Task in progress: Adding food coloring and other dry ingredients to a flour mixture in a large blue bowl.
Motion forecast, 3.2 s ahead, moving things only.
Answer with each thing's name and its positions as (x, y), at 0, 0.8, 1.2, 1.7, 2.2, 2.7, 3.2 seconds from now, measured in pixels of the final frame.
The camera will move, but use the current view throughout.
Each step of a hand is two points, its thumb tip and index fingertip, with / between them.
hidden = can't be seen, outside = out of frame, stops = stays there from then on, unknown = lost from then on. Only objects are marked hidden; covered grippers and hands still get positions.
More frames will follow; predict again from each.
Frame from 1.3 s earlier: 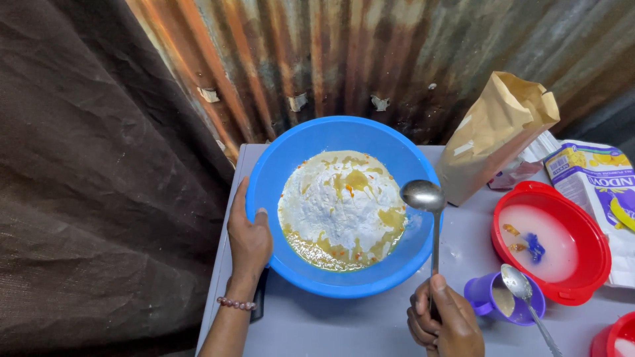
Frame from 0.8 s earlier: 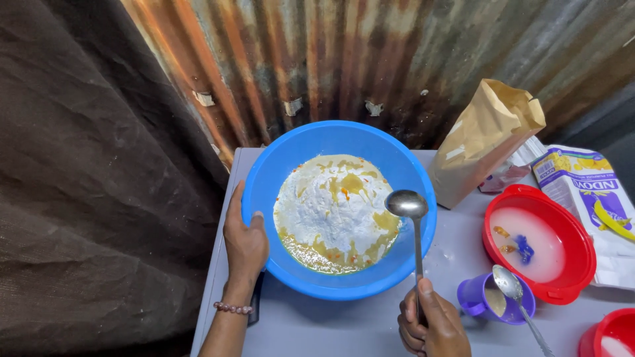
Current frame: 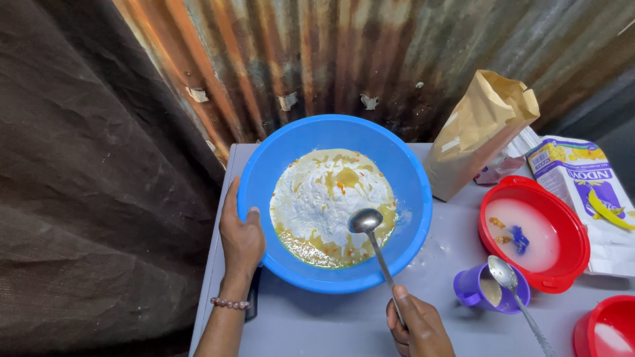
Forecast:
metal ladle: (379, 255) (401, 250) (466, 236) (414, 241) (404, 250) (454, 253) (435, 269)
right hand: (399, 285)/(396, 327) (415, 283)/(403, 323) (462, 295)/(428, 322) (422, 282)/(409, 320) (435, 291)/(428, 315) (473, 306)/(466, 320) (442, 309)/(427, 305)

